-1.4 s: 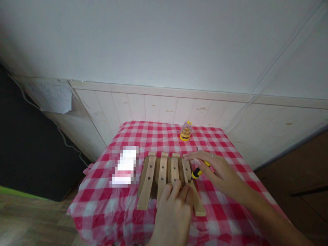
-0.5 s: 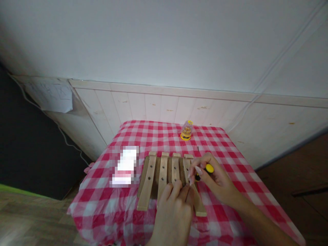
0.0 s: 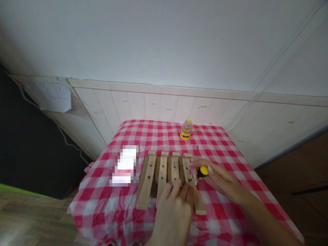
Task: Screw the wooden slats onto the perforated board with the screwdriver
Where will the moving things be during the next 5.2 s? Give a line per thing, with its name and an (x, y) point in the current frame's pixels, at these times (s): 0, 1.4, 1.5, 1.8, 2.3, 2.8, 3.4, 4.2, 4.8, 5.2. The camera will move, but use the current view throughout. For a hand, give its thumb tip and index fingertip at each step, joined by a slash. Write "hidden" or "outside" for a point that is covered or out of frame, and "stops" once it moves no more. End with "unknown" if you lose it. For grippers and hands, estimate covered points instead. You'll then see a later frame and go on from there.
small dark screw: hidden (191, 181) (191, 181) (191, 181) (190, 181) (190, 181) (190, 181) (191, 177) (190, 173) (190, 173)
right hand: (205, 167)/(188, 167) (194, 165)/(206, 176) (195, 159)/(206, 171) (198, 163)/(194, 164) (195, 178)/(191, 177) (197, 159)/(200, 166) (197, 177)/(193, 177) (195, 164)/(207, 174) (211, 166)/(199, 181) (203, 165)/(195, 172)

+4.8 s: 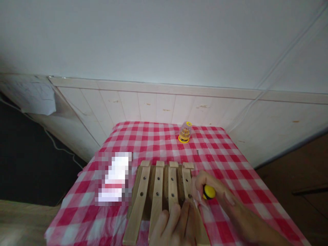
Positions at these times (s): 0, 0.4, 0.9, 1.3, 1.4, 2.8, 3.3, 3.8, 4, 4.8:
yellow and black screwdriver: (208, 193) (202, 190) (204, 185) (202, 203) (202, 201) (198, 189) (201, 190) (204, 190) (204, 191) (202, 193)
right hand: (217, 191)/(201, 204) (206, 188)/(195, 193) (196, 169)/(204, 176) (196, 204)/(194, 203) (194, 212)/(197, 199) (198, 188)/(186, 182) unknown

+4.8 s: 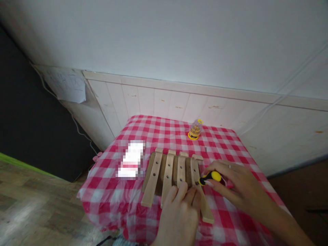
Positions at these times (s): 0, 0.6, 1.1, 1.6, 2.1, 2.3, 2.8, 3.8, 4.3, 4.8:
yellow and black screwdriver: (210, 178) (210, 175) (208, 178) (214, 183) (219, 168) (239, 158) (212, 146) (220, 166) (205, 171) (205, 169)
small dark screw: (206, 150) (206, 150) (206, 150) (206, 150) (206, 150) (206, 150) (205, 153) (202, 164) hidden hidden
left hand: (197, 200)/(197, 194) (198, 200)/(197, 193) (197, 202)/(197, 196) (196, 199)/(198, 194) (200, 204)/(202, 192) (201, 214)/(198, 192) (187, 206)/(189, 191) (222, 229)/(197, 181) (226, 228)/(199, 178) (230, 224)/(198, 177)
right hand: (205, 173)/(206, 178) (206, 164)/(197, 168) (213, 172)/(200, 178) (209, 171)/(209, 177) (226, 160)/(216, 159) (254, 149)/(241, 148) (206, 146)/(207, 149) (206, 162)/(207, 166) (198, 170)/(193, 165) (197, 168)/(193, 164)

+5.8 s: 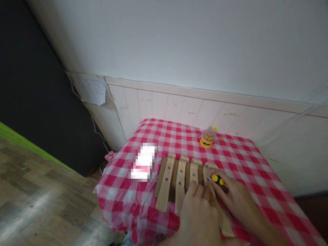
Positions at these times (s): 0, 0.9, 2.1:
yellow and black screwdriver: (220, 182) (218, 185) (219, 197)
left hand: (250, 244)/(214, 188) outside/(214, 196) outside/(215, 204)
right hand: (213, 179)/(208, 174) (219, 183)/(208, 179) (224, 186)/(207, 177)

